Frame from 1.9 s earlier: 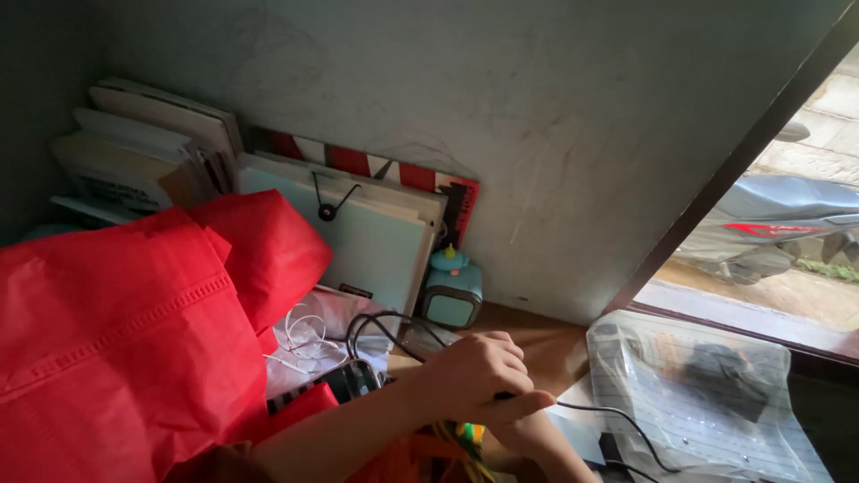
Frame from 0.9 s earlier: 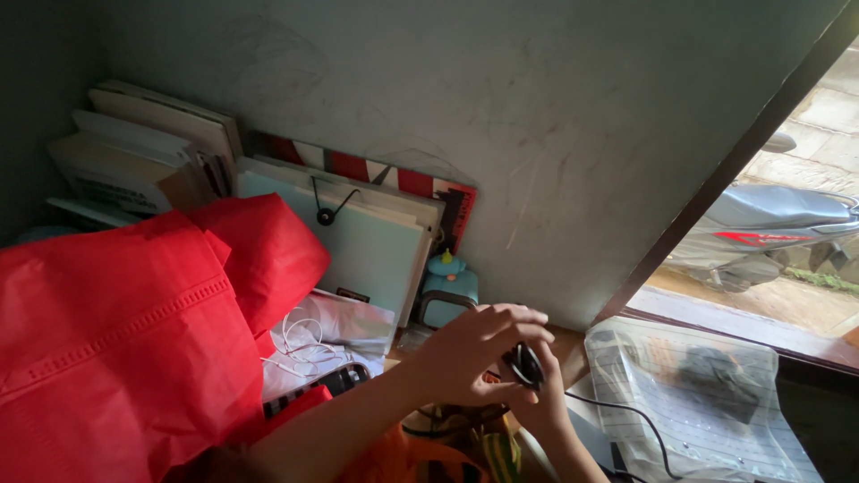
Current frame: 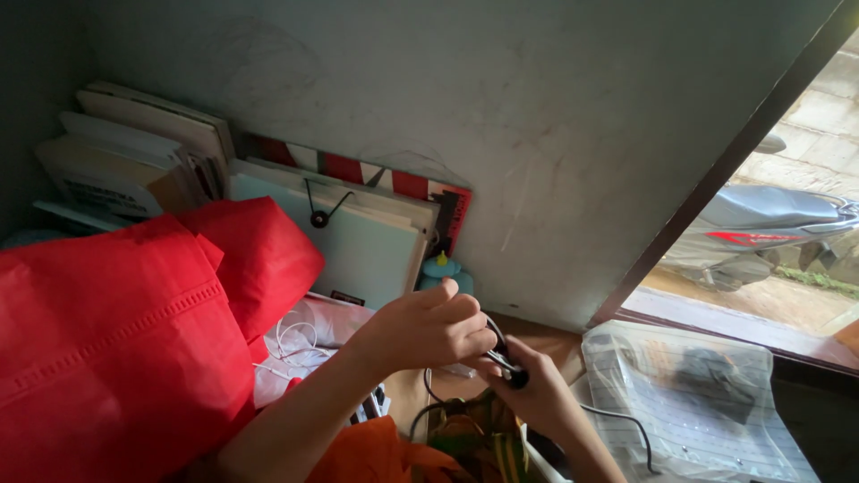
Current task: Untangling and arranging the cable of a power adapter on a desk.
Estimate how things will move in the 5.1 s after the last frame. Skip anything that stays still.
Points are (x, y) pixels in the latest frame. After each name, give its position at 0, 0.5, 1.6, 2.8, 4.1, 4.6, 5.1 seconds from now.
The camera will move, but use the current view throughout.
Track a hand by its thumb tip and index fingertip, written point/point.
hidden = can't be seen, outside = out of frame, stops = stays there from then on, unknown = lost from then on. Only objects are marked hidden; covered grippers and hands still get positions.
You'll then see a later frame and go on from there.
black power adapter with cable: (502, 362) (517, 348) (496, 379) (494, 374) (518, 356) (506, 358) (498, 365)
left hand: (478, 330)/(467, 335) (489, 349)/(478, 350) (421, 395)/(427, 378) (468, 360)/(470, 355) (481, 344)/(476, 344) (475, 333)/(470, 335) (477, 346)/(473, 350)
right hand: (484, 374)/(488, 359) (535, 349)/(532, 308) (484, 373)/(476, 348) (475, 383)/(486, 350) (514, 368)/(530, 338) (511, 360)/(522, 339) (489, 376)/(502, 347)

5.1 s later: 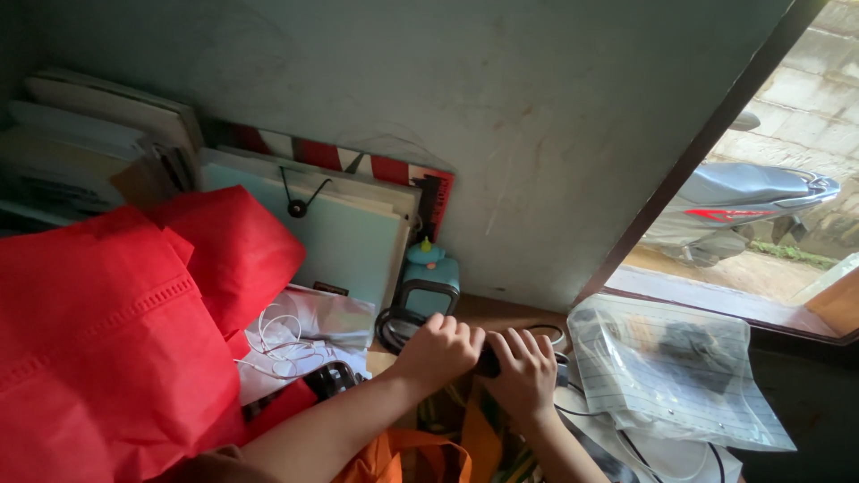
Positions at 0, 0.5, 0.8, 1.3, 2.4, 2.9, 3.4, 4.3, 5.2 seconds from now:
black power adapter with cable: (486, 356) (481, 346) (484, 349) (478, 348) (440, 279) (442, 286) (428, 265) (452, 274) (486, 302)
left hand: (464, 337)/(460, 341) (450, 330)/(450, 334) (429, 334)/(440, 333) (426, 336)/(436, 334) (400, 279)/(390, 281) (410, 287)/(401, 285) (390, 262)/(381, 262) (415, 289)/(401, 287) (455, 321)/(444, 322)
right hand: (477, 366)/(489, 337) (484, 371)/(483, 320) (503, 389)/(503, 315) (495, 380)/(505, 336) (545, 335)/(541, 352) (557, 307)/(542, 314) (488, 362)/(494, 354) (550, 316)/(541, 317) (529, 332)/(525, 346)

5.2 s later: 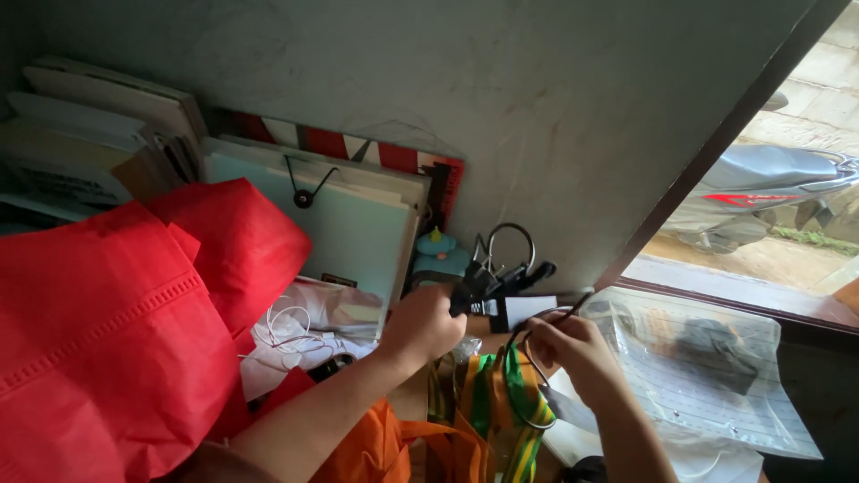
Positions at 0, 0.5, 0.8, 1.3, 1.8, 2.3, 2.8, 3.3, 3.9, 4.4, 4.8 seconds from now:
black power adapter with cable: (491, 293) (472, 295) (459, 271) (470, 281) (485, 308) (490, 318) (467, 326) (475, 336) (481, 344) (481, 348) (489, 344)
left hand: (460, 313)/(449, 315) (444, 306)/(431, 305) (432, 286)/(416, 298) (446, 297)/(437, 305) (465, 328)/(449, 328) (463, 335)/(451, 329) (443, 345)/(440, 344) (453, 365)/(450, 362) (455, 372)/(455, 352) (456, 360)/(459, 347) (469, 346)/(467, 346)
right hand: (537, 323)/(533, 337) (533, 321)/(520, 336) (516, 333)/(509, 320) (542, 300)/(520, 318) (501, 315)/(492, 323) (498, 342)/(532, 377) (470, 388)/(455, 307) (475, 367)/(470, 328) (480, 368)/(479, 335) (483, 356)/(486, 332) (485, 357)/(492, 329)

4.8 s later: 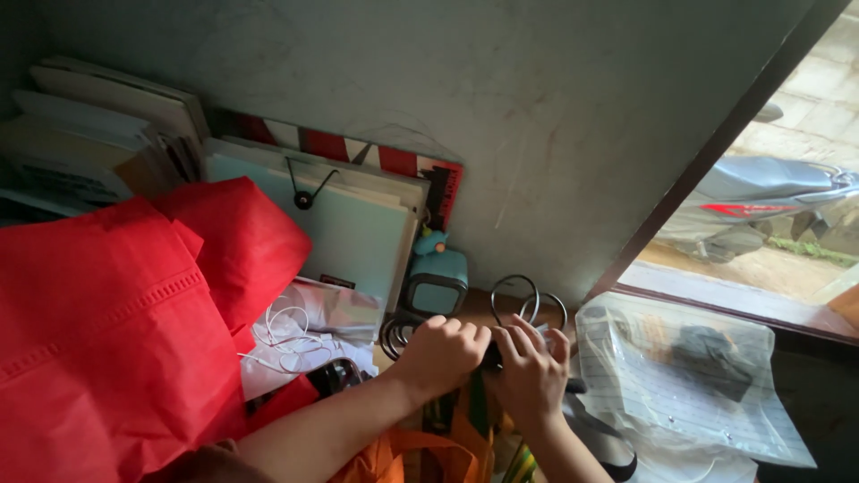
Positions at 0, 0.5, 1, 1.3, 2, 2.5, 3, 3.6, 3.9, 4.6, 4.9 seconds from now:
black power adapter with cable: (491, 343) (498, 343) (507, 341) (499, 342) (497, 355) (518, 350) (571, 339) (527, 335) (500, 324) (491, 321) (496, 319)
left hand: (472, 345)/(470, 344) (474, 355)/(471, 353) (488, 323)/(487, 316) (486, 343)/(486, 321) (477, 370)/(501, 334) (501, 351)/(499, 329) (546, 337)/(543, 326) (509, 323)/(498, 324) (480, 337)/(483, 317) (450, 331)/(466, 310) (459, 322)/(473, 314)
right hand: (487, 356)/(495, 329) (488, 364)/(492, 342) (496, 346)/(513, 333) (499, 356)/(505, 337) (499, 371)/(507, 348) (516, 340)/(533, 350) (573, 318)/(584, 328) (529, 327)/(538, 316) (513, 325)/(507, 310) (486, 345)/(488, 307) (498, 342)/(499, 309)

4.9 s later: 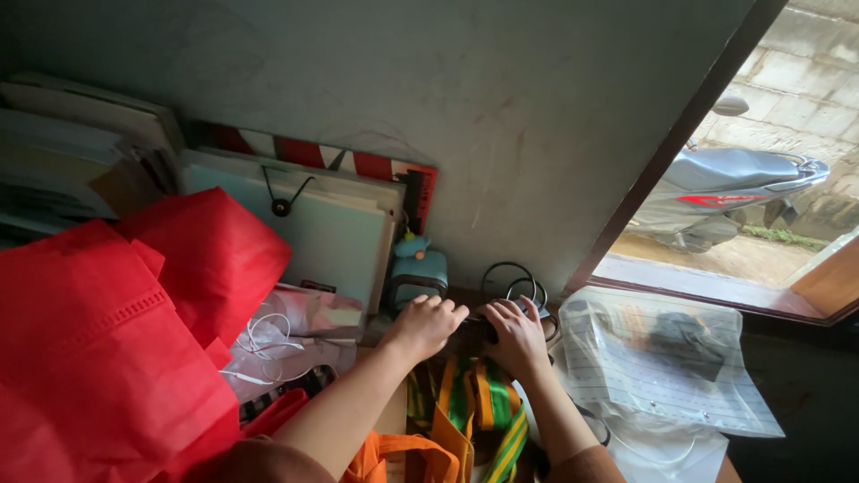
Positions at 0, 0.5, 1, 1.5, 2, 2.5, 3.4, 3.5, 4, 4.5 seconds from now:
black power adapter with cable: (478, 319) (499, 314) (505, 323) (504, 328) (502, 329) (511, 319) (526, 310) (531, 308) (533, 303) (523, 301)
left hand: (442, 324)/(456, 315) (463, 315)/(472, 309) (470, 328)/(477, 320) (467, 331)/(477, 322) (470, 343)/(482, 319) (491, 315)/(492, 314) (519, 323)/(517, 289) (507, 309)/(523, 285) (471, 283)/(500, 261) (454, 296)/(474, 268)
right hand: (481, 342)/(481, 310) (504, 324)/(505, 299) (513, 333)/(512, 313) (512, 339)/(509, 319) (510, 350)/(506, 315) (515, 332)/(515, 309) (522, 324)/(534, 300) (536, 312)/(541, 296) (535, 312)/(541, 295) (529, 315)/(534, 296)

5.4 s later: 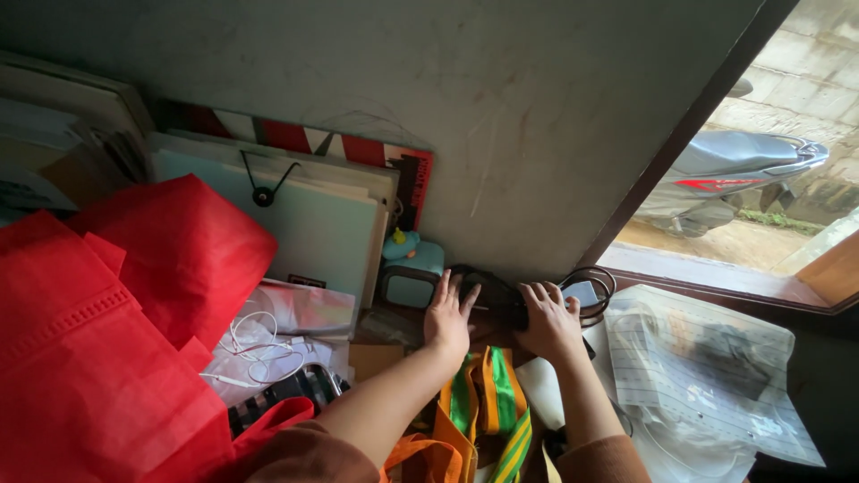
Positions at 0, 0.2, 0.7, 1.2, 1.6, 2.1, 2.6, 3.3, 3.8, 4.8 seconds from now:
left hand: (470, 324)/(477, 283) (470, 318)/(478, 279) (490, 302)/(486, 268) (480, 307)/(476, 313) (481, 316)/(475, 317) (466, 342)/(465, 338) (462, 381)/(463, 377) (496, 402)/(500, 341) (492, 399)/(491, 363) (448, 321)/(460, 304)
right hand: (516, 332)/(522, 284) (510, 341)/(515, 280) (505, 342)/(521, 277) (510, 335)/(514, 286) (507, 326)/(508, 311) (503, 342)/(503, 333) (503, 386)/(502, 379) (508, 384)/(512, 379) (540, 357)/(541, 355) (537, 353)/(540, 324)

